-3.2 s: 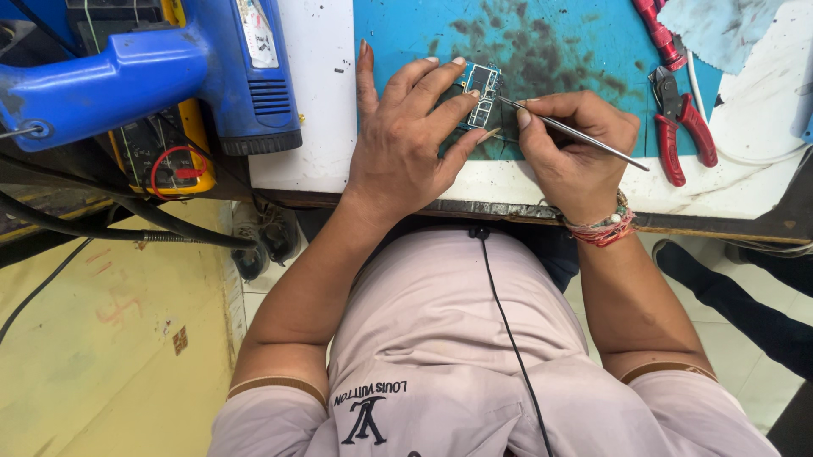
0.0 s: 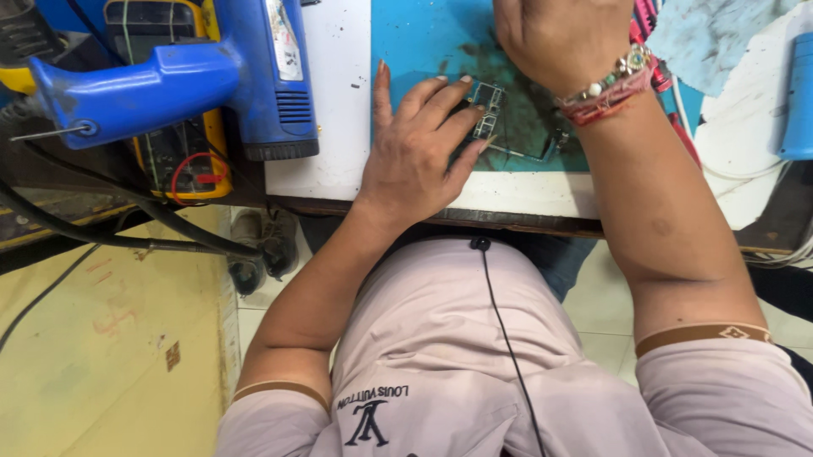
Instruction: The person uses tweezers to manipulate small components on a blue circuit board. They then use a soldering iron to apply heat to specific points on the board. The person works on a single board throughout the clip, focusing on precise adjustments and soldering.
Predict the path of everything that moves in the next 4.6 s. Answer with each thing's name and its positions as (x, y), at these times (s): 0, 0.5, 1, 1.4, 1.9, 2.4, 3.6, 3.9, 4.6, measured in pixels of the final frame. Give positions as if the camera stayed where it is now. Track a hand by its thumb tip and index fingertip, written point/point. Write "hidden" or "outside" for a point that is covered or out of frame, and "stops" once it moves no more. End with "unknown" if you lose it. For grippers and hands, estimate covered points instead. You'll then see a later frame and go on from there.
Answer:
metal tweezers: hidden hidden hidden (596, 106) (562, 158) (555, 161) (593, 143) (575, 151) (570, 148)
left hand: (483, 147)/(479, 116) (483, 147)/(477, 115) (482, 148)/(477, 116) (461, 143)/(475, 111) (459, 142)/(472, 110) (459, 141)/(471, 113) (484, 152)/(457, 153) (479, 151)/(474, 130) (480, 149)/(473, 131)

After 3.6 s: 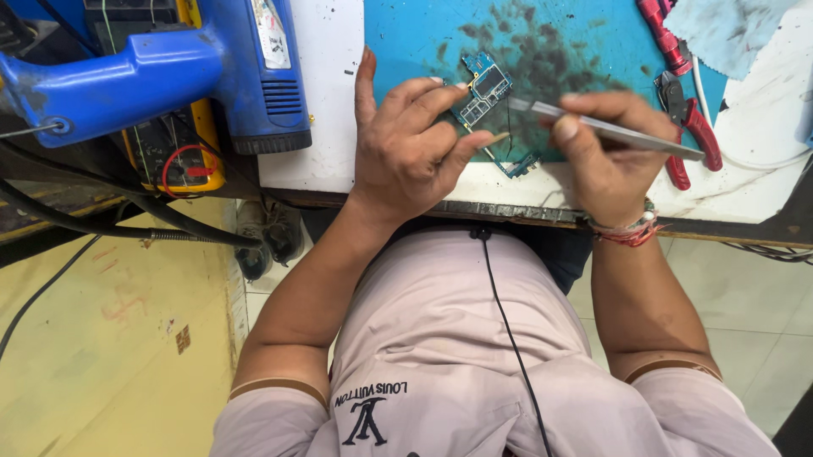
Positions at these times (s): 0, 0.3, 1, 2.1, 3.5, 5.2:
metal tweezers: (610, 129) (590, 137) (585, 134) hidden (582, 124) hidden
left hand: (490, 139)/(459, 139) (484, 137)/(479, 114) (485, 135)/(478, 114) (486, 140)/(479, 116) (469, 130)/(478, 109) (481, 128)/(482, 109)
right hand: (555, 122)/(563, 109) (535, 108)/(550, 108) (529, 108)/(544, 111) unknown

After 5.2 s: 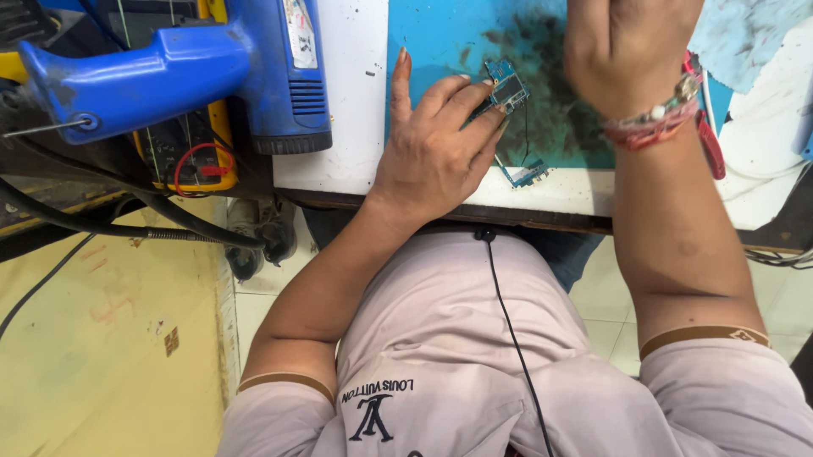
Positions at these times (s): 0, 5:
right hand: outside/(590, 14) (583, 5)/(604, 6)

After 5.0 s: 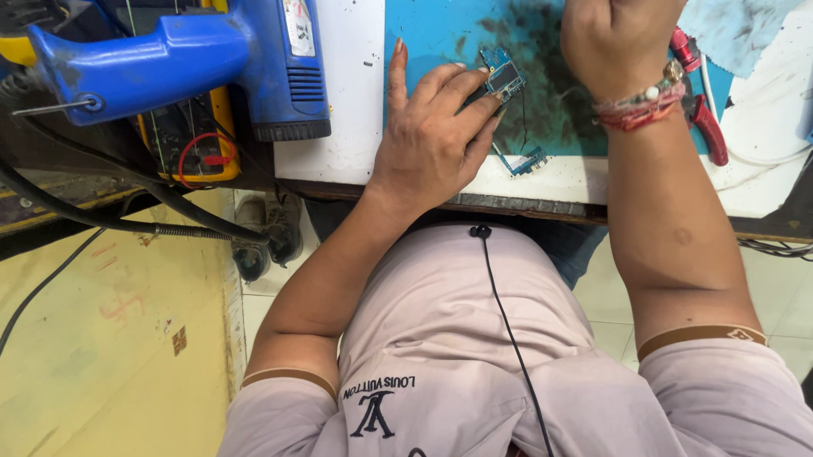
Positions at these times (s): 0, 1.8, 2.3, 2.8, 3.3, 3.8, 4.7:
metal tweezers: hidden (629, 95) (627, 98) (625, 100) (623, 102) (589, 130) (579, 131)
right hand: outside (614, 54)/(560, 79) unknown

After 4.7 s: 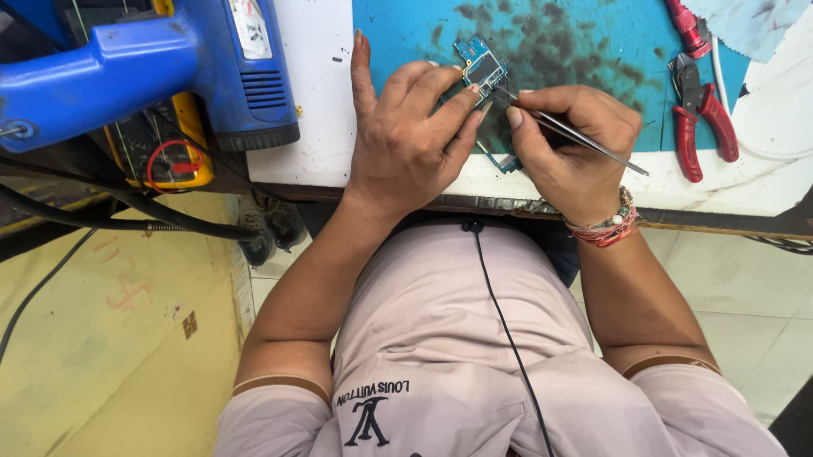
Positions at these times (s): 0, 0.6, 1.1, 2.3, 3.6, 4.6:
metal tweezers: (572, 132) (572, 132) (573, 135) (582, 132) (614, 71) (613, 86)
blue heat gun: (183, 53) (183, 53) (183, 53) (183, 53) (183, 53) (343, 320)
left hand: (472, 116)/(472, 90) (475, 115)/(474, 91) (480, 115)/(475, 91) (481, 118)/(475, 81) outside/(52, 125) (177, 369)/(213, 376)
right hand: (518, 103)/(528, 101) (517, 106)/(527, 101) (518, 108)/(529, 98) (527, 102)/(540, 97) (539, 91)/(648, 25) (542, 104)/(640, 34)

